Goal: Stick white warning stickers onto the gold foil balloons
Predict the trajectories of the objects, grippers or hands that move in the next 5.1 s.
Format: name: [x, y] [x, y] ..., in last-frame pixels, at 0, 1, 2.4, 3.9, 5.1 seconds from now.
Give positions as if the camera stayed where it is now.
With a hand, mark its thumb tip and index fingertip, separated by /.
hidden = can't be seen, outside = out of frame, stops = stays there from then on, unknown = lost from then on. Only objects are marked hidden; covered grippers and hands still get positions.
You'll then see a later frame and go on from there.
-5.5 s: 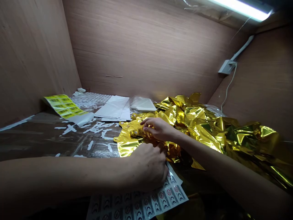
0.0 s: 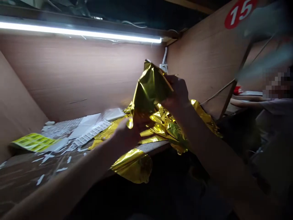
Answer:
bunch of gold foil balloons: [149, 95] [151, 113] stops
gold foil balloon: hidden [141, 139] [129, 138] [121, 136] [132, 138]
left hand: [137, 114]/[148, 116] [134, 104]/[134, 102] [103, 143]/[106, 141] [98, 139]/[100, 134] [92, 146]/[95, 146]

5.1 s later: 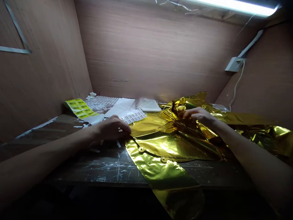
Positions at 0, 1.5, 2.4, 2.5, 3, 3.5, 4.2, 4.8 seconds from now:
white warning sticker sheet: [129, 117] [129, 117] [129, 117] [124, 120] [120, 117] [137, 125] [135, 130] [111, 123]
gold foil balloon: [176, 145] [167, 143] [177, 149] [176, 148] [169, 150] stops
left hand: [129, 134]/[131, 135] [131, 133]/[134, 133] [126, 118]/[130, 118] [131, 115]/[130, 113] [133, 104]/[132, 104] [145, 119]/[145, 117] [145, 123]/[140, 127] [126, 113]/[118, 117]
right hand: [189, 118]/[183, 121] [150, 139]/[154, 139] [157, 153]/[146, 152] [155, 156]/[145, 154] [153, 129]/[150, 123] [149, 115]/[148, 105] [148, 121]/[145, 118] [154, 114]/[156, 113]

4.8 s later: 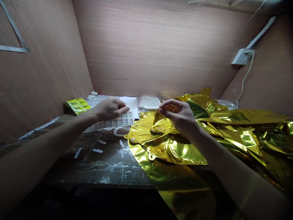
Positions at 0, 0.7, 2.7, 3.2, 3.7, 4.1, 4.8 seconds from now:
white warning sticker sheet: [112, 122] [107, 145] [105, 144] [107, 148] [106, 147] [107, 148] [126, 134]
gold foil balloon: [176, 149] [176, 149] [182, 143] [168, 137] [176, 113] [181, 99] [181, 101]
left hand: [127, 111]/[119, 116] [122, 139]/[134, 142] [124, 137]/[134, 140] [125, 140]/[134, 143] [132, 143]/[129, 146] [124, 141]/[138, 142] [134, 139]/[140, 121]
right hand: [157, 111]/[159, 110] [141, 138]/[141, 137] [160, 150]/[157, 156] [155, 141]/[169, 139] unknown

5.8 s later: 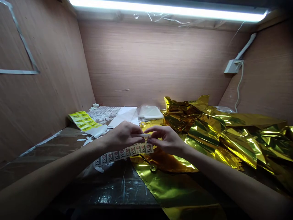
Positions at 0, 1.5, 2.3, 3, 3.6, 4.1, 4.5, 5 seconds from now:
white warning sticker sheet: [125, 152] [121, 160] [121, 161] [122, 161] [125, 159] stops
left hand: [145, 141]/[141, 141] [145, 140]/[139, 146] [147, 141]/[140, 148] [145, 143]/[140, 148] [149, 141]/[145, 144] [147, 140]/[147, 141] [149, 139]/[148, 140] [149, 140]/[146, 144]
right hand: [147, 142]/[144, 136] [148, 140]/[146, 141] [147, 141]/[147, 144] [149, 141]/[150, 146] [150, 141]/[149, 141] [152, 138]/[150, 138] [152, 136]/[151, 139] [151, 135]/[153, 141]

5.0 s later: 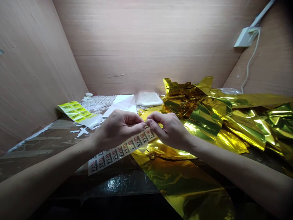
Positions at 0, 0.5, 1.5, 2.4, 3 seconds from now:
white warning sticker sheet: [121, 150] [119, 151] [102, 132] [108, 146] [108, 145]
left hand: [146, 127]/[143, 131] [142, 134]/[140, 138] [123, 118]/[119, 122] [136, 141]/[118, 140] [135, 143]/[120, 142]
right hand: [148, 122]/[150, 128] [147, 126]/[146, 126] [144, 120]/[144, 122] [140, 135]/[141, 139] [140, 131]/[139, 127]

